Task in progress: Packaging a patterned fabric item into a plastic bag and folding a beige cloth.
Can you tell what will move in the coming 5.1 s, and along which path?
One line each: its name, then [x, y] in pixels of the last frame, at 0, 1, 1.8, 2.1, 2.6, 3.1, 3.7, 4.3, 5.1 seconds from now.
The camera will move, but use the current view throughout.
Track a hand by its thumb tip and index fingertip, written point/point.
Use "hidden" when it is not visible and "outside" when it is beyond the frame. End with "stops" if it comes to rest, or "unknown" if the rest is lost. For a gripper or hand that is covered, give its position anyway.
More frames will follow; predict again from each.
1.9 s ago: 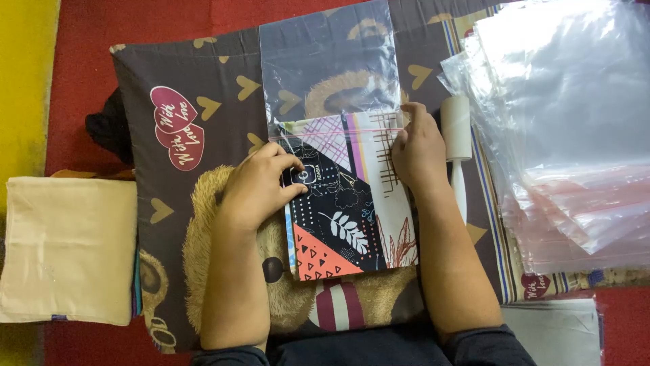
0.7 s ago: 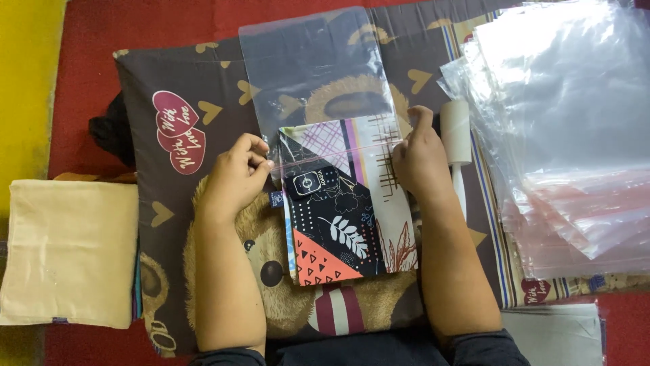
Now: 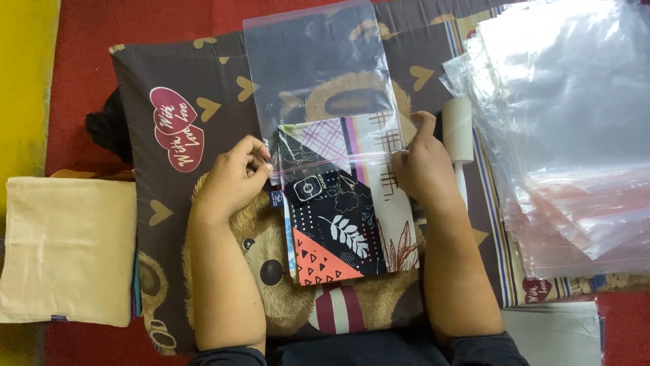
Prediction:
left hand: [265, 170]/[267, 160] [294, 200]/[271, 154] [303, 189]/[296, 161] [286, 184]/[263, 157] [279, 173]/[267, 154] [265, 175]/[267, 157] [263, 179]/[264, 165] [320, 185]/[319, 171] [321, 182]/[323, 181]
right hand: [409, 155]/[417, 118] [368, 178]/[363, 145] [358, 178]/[359, 177] [393, 149]/[394, 131] [388, 146]/[390, 123] [403, 156]/[402, 127] [406, 164]/[403, 133] [330, 225]/[324, 195] [311, 221]/[320, 181]

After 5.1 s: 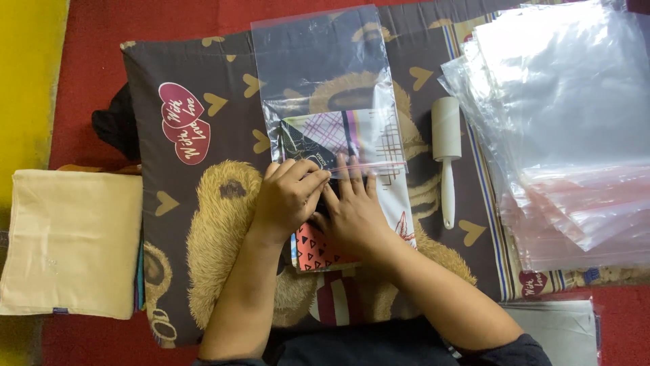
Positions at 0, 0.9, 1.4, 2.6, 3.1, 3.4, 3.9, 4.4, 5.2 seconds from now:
clear plastic zip bag: [327, 91] [325, 94] [325, 93] [344, 96] [334, 93] stops
left hand: [325, 177]/[327, 176] [323, 178]/[325, 178] [273, 160]/[268, 150] [339, 178]/[343, 177] [336, 176]/[340, 176] stops
right hand: [313, 218]/[323, 178] [312, 219]/[325, 177] [402, 162]/[402, 132] [344, 224]/[339, 198] [327, 201]/[342, 154] [327, 198]/[338, 149] [323, 203]/[331, 158] [322, 197]/[327, 151] [321, 232]/[328, 186]

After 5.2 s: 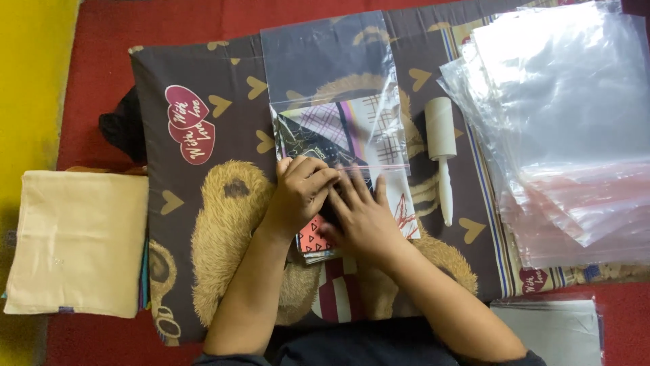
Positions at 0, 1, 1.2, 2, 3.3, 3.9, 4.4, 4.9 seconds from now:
clear plastic zip bag: [333, 96] [332, 98] [329, 95] [339, 97] [340, 101] [342, 106] [335, 112] [335, 115]
left hand: [336, 175]/[338, 176] [336, 176]/[338, 177] [325, 168]/[318, 160] [284, 158]/[282, 146] [282, 169]/[280, 155] [279, 173]/[282, 160] [281, 182]/[286, 170] [281, 183]/[286, 173]
right hand: [322, 229]/[329, 185] [327, 243]/[326, 209] [396, 152]/[392, 141] [406, 158]/[405, 127] [408, 164]/[410, 143] [409, 174]/[408, 160] [412, 178]/[408, 164] [405, 187]/[401, 175]

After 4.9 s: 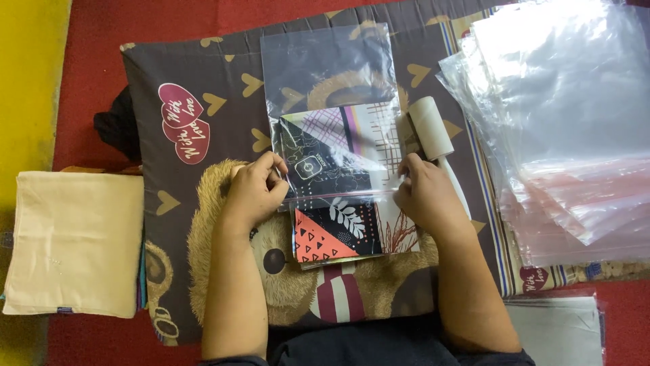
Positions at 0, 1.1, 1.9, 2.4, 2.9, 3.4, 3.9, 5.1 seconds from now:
folded patterned fabric: [347, 183] [347, 183] [347, 183] [347, 183] [350, 178] [347, 174] [348, 170] [346, 161]
left hand: [279, 185]/[284, 174] [280, 181]/[282, 172] [292, 189]/[285, 164] [338, 206]/[343, 184] [346, 192]/[350, 187] [345, 197]/[348, 192] [345, 197]/[344, 195] [344, 191]/[346, 189]
right hand: [406, 188]/[402, 176] [410, 188]/[405, 176] [405, 183]/[409, 166] [380, 214]/[376, 205] [347, 224]/[340, 179] [322, 221]/[322, 172] [325, 205]/[327, 156] [337, 241]/[333, 188]

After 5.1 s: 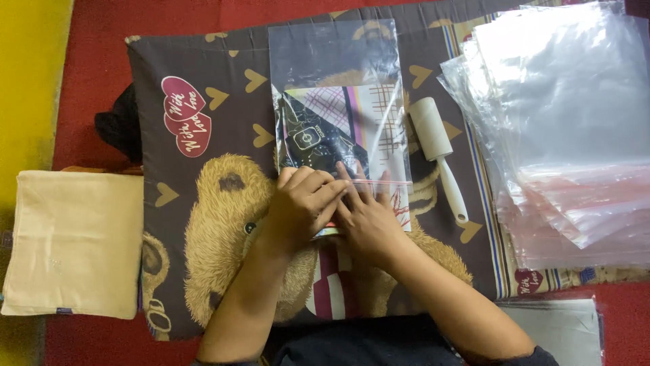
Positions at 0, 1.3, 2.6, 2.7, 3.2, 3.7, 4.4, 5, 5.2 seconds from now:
clear plastic zip bag: [338, 104] [337, 99] [329, 96] [330, 97] [326, 100] [336, 125] [342, 126] stops
folded patterned fabric: [345, 160] [343, 137] [334, 119] [335, 119] [335, 119] [344, 148] stops
left hand: [342, 188]/[344, 185] [344, 184]/[347, 183] [341, 184]/[346, 184] [339, 182]/[342, 183] [274, 165]/[271, 154] [286, 196]/[283, 188] [355, 205]/[355, 208] stops
right hand: [335, 239]/[331, 187] [320, 237]/[334, 180] [318, 218]/[326, 163] [320, 223]/[328, 170] [397, 191]/[403, 157] [417, 210]/[416, 194] [419, 212]/[419, 203] [340, 247]/[338, 213] [350, 227]/[342, 204]

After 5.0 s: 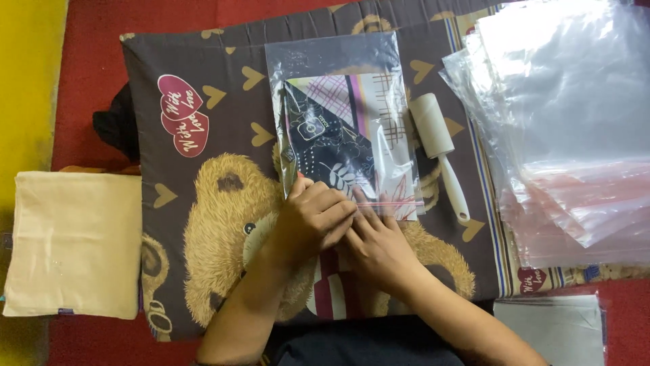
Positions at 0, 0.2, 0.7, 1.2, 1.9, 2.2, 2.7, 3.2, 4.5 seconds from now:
folded patterned fabric: [349, 147] [347, 146] [348, 134] [345, 131] [346, 126] [343, 122] [344, 119] [345, 113] [339, 104]
right hand: [340, 248]/[339, 213] [351, 227]/[343, 203] [347, 219]/[333, 183] [348, 222]/[340, 199] [328, 255]/[338, 209] [327, 254]/[333, 210] [329, 251]/[336, 206] [334, 240]/[337, 192] [329, 226]/[338, 167]

